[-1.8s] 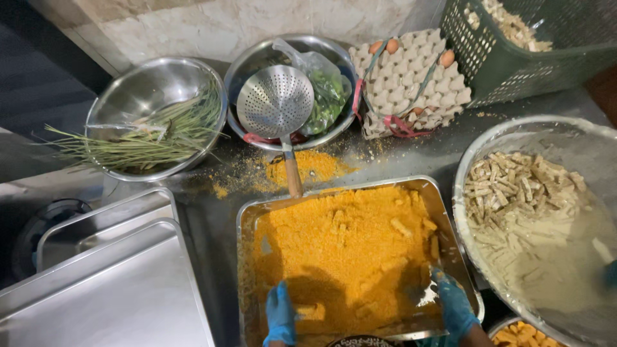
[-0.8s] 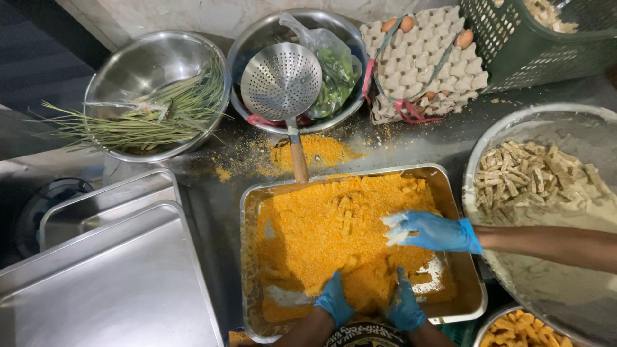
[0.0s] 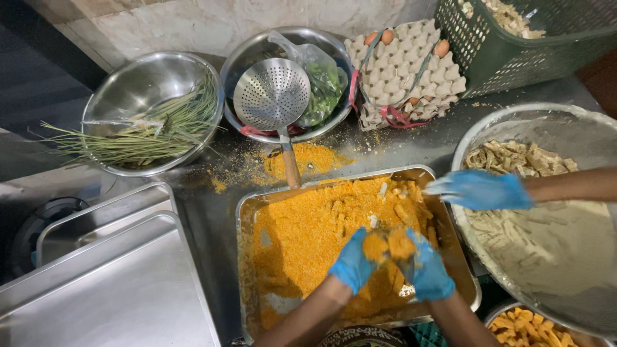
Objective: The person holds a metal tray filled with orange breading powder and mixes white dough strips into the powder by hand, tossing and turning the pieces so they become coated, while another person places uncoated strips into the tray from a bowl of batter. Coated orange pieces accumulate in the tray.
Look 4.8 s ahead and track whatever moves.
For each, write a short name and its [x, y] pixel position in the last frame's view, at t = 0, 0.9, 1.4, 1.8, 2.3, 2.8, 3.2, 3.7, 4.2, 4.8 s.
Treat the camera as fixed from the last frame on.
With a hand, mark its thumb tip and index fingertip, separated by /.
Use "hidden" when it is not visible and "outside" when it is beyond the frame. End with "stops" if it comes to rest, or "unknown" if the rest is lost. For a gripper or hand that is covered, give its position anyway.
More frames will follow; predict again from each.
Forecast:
orange breading with coated dough strips: [359, 246] [347, 249] [343, 245] [349, 245] [348, 252] stops
left hand: [365, 223]/[384, 224] [267, 234]/[259, 233] [260, 215]/[268, 216] [296, 214]/[323, 211] [270, 246]/[268, 251] [273, 249]/[282, 259] [301, 246]/[321, 250] [328, 245]/[352, 244] [331, 253]/[349, 249] [301, 248]/[302, 244]
right hand: [410, 228]/[394, 219] [419, 233]/[421, 215] [406, 172]/[409, 178] [379, 198]/[367, 208] [413, 235]/[421, 221] [389, 256]/[383, 246] [392, 246]/[387, 242] [393, 245]/[380, 241] [408, 263]/[385, 256] [429, 255]/[422, 250]

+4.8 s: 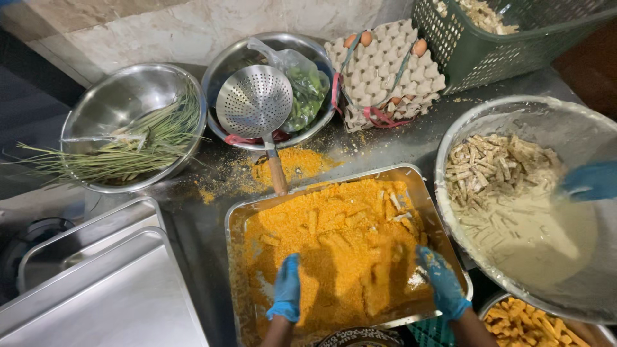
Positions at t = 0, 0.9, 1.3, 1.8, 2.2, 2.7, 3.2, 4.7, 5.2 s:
orange breading with coated dough strips: [339, 253] [346, 247] [341, 250] [346, 245] [350, 243] [344, 251] stops
left hand: [294, 253]/[295, 249] [315, 256]/[315, 231] [271, 215]/[267, 210] [299, 188]/[304, 195] [308, 209]/[311, 210] [264, 231]/[268, 234] [276, 235]/[282, 241] [295, 265]/[308, 271] [316, 242]/[341, 232]
right hand: [421, 252]/[415, 247] [383, 214]/[379, 218] [406, 200]/[412, 192] [362, 177]/[367, 187] [404, 222]/[400, 201] [416, 240]/[408, 233] [401, 275]/[387, 266] [314, 218]/[316, 207] [312, 239]/[313, 236]

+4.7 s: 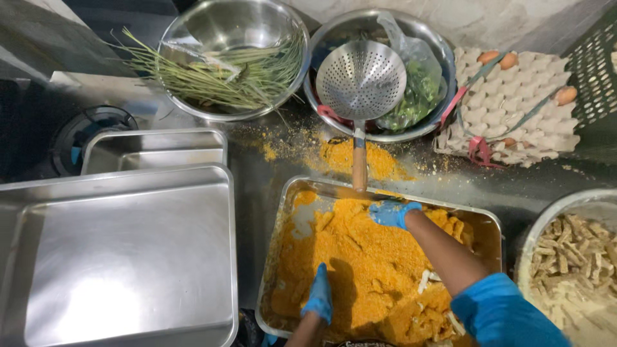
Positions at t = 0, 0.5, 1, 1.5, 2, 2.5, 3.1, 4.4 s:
left hand: [321, 253]/[327, 263] [352, 243]/[381, 245] [398, 284]/[403, 281] [293, 267]/[287, 265] [310, 241]/[302, 235] [321, 227]/[323, 238] [337, 230]/[354, 232] [311, 265]/[318, 266]
right hand: [360, 219]/[363, 207] [353, 240]/[351, 236] [423, 284]/[407, 264] [339, 228]/[342, 215] [343, 238]/[351, 232] [350, 220]/[370, 217] [339, 235]/[340, 228] [354, 234]/[351, 222]

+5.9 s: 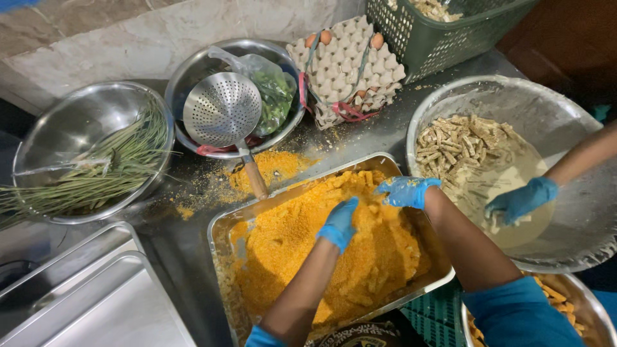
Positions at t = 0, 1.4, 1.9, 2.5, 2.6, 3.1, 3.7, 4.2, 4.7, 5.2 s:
left hand: [358, 190]/[355, 191] [303, 282]/[323, 267] [289, 260]/[308, 253] [354, 231]/[353, 224] [341, 224]/[339, 217] [294, 288]/[301, 286] [298, 266]/[319, 256] [365, 193]/[357, 191] [315, 205]/[325, 202] [306, 279]/[307, 278]
right hand: [372, 205]/[360, 191] [288, 251]/[302, 245] [311, 258]/[292, 253] [395, 236]/[387, 218] [392, 231]/[387, 214] [319, 265]/[315, 257] [294, 279]/[300, 261] [360, 189]/[356, 176] [381, 210]/[371, 197] [320, 276]/[324, 266]

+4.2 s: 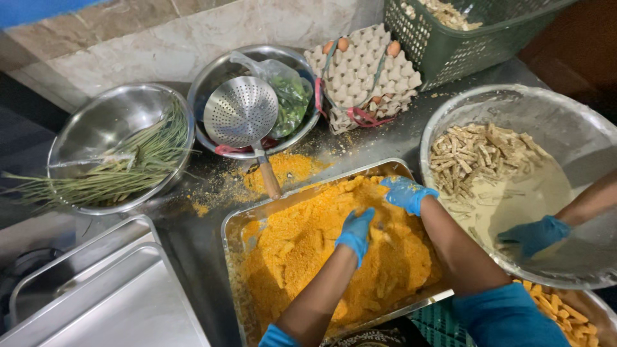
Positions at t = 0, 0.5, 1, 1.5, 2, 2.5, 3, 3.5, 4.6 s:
left hand: [376, 198]/[369, 196] [326, 208]/[336, 206] [314, 282]/[316, 281] [313, 270]/[320, 269] [344, 255]/[345, 249] [384, 248]/[388, 239] [289, 284]/[285, 278] [283, 277]/[275, 279] [334, 222]/[329, 209]
right hand: [371, 194]/[368, 181] [392, 216]/[382, 202] [328, 279]/[333, 270] [307, 286]/[317, 275] [357, 261]/[352, 246] [402, 243]/[391, 232] [333, 288]/[325, 268] [318, 288]/[329, 258] [368, 214]/[362, 192]

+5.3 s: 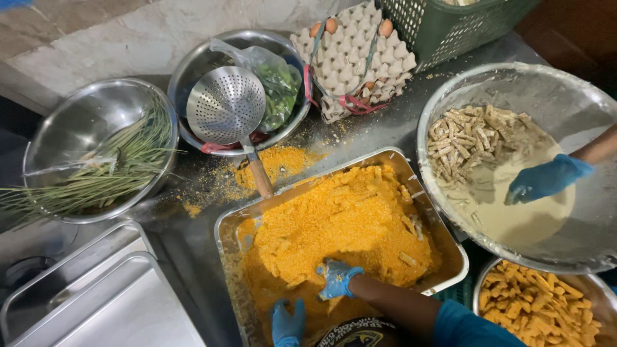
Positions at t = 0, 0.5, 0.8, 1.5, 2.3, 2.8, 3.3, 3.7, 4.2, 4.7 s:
left hand: [301, 290]/[284, 290] [292, 273]/[285, 270] [264, 254]/[254, 250] [251, 217]/[253, 214] [255, 242]/[256, 248] [270, 200]/[281, 204] [244, 233]/[248, 242] [293, 248]/[316, 236] [260, 276]/[258, 276] [271, 291]/[257, 298]
right hand: [315, 301]/[312, 268] [368, 256]/[366, 247] [408, 233]/[418, 212] [440, 227]/[433, 228] [381, 225]/[385, 225] [366, 164]/[364, 165] [389, 193]/[388, 194] [367, 230]/[362, 226] [405, 227]/[395, 223] [418, 246]/[387, 232]

